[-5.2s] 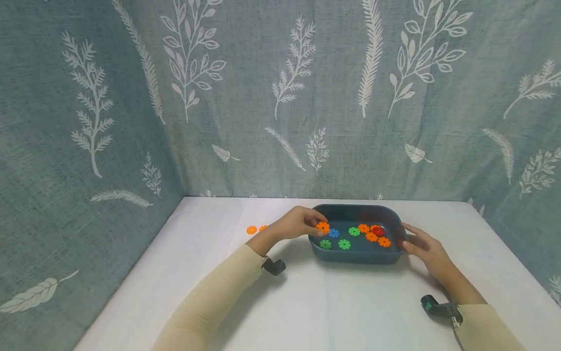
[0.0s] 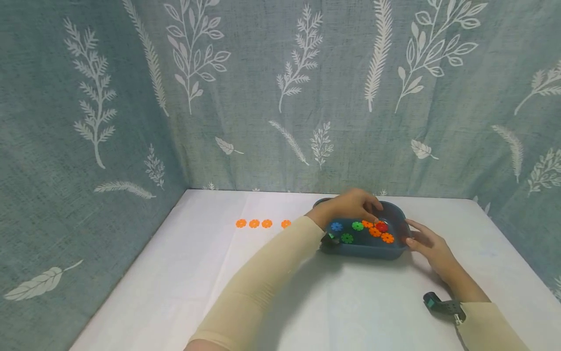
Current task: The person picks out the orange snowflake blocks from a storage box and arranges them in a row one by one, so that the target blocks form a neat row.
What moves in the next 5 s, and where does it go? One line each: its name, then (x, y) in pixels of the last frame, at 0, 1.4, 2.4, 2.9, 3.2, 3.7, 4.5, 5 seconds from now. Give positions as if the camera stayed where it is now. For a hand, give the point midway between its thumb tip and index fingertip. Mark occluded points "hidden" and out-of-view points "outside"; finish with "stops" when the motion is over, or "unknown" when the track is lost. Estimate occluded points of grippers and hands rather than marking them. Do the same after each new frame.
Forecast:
orange snowflake block: (375, 232) hidden hidden (367, 238) (365, 238) (367, 234) (350, 225) (323, 221)
red snowflake block: (382, 227) (381, 227) (369, 240) (372, 245) stops
left hand: (371, 216) (373, 233) (357, 237) (358, 238) (361, 239) (361, 237) (346, 229) (320, 226)

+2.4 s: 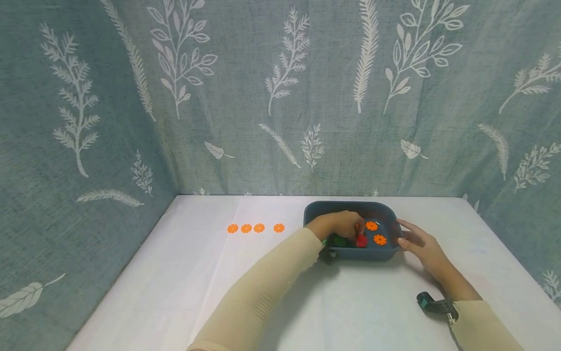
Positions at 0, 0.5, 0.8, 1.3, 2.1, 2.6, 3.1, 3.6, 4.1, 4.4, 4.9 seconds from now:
orange snowflake block: hidden (359, 240) (358, 239) (359, 235) (342, 227) (315, 224) (288, 221) (267, 223) (251, 223) (243, 222) (225, 219)
left hand: (349, 238) (350, 239) (353, 240) (353, 239) (338, 231) (312, 228) (284, 225) (262, 225) (249, 226) (238, 224) (222, 222)

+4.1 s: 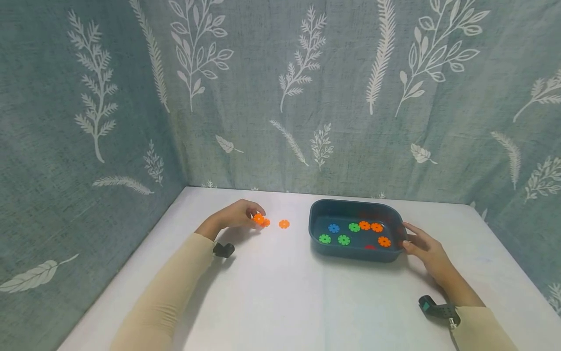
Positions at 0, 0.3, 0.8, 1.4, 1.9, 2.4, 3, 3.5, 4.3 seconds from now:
orange snowflake block: (259, 218) (250, 216) (233, 213) (225, 216) (225, 218) stops
left hand: (255, 221) (245, 218) (229, 216) (221, 219) (221, 220) (220, 221) (220, 221) (220, 221) (246, 200)

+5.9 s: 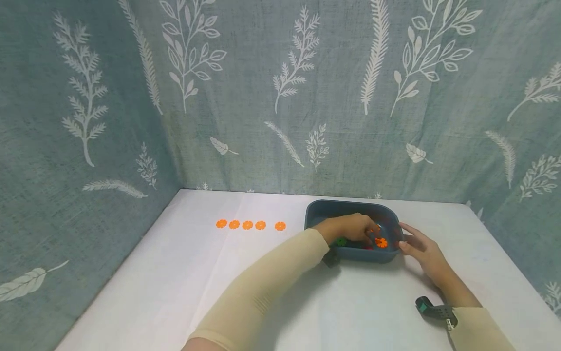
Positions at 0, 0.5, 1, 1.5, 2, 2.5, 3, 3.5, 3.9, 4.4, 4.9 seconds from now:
orange snowflake block: (381, 243) (377, 245) (376, 247) (372, 245) (371, 245) (379, 242) (379, 242) (379, 242) (380, 245) (370, 238) (351, 221)
left hand: (368, 242) (366, 247) (364, 245) (364, 247) (365, 249) (360, 245) (358, 242) (357, 244) (373, 242) (365, 240) (348, 225)

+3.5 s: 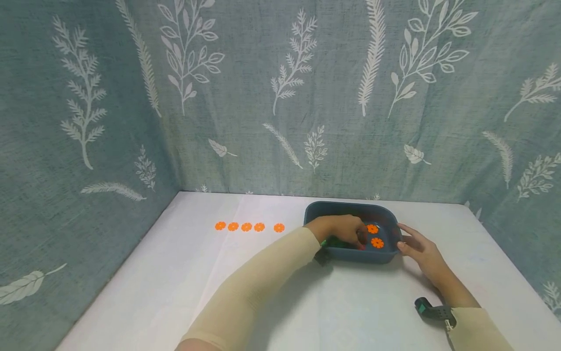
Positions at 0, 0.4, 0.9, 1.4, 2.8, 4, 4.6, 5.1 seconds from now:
orange snowflake block: (377, 243) (378, 245) (369, 239) (350, 222) (261, 216) (209, 219) stops
left hand: (356, 245) (372, 243) (364, 241) (346, 226) (257, 217) (203, 220) (201, 223) (201, 224)

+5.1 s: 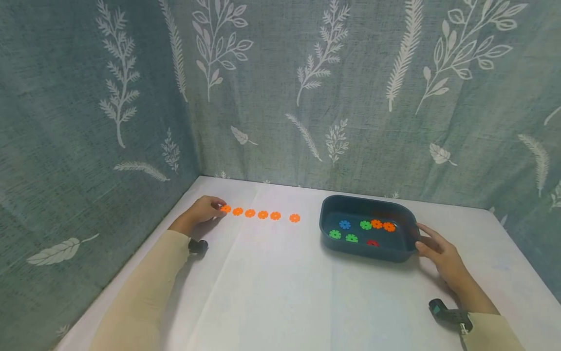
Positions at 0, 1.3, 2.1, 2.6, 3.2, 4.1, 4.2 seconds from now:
left hand: (219, 210) (252, 190) (337, 196) (360, 205) (376, 217) (367, 225) (367, 227)

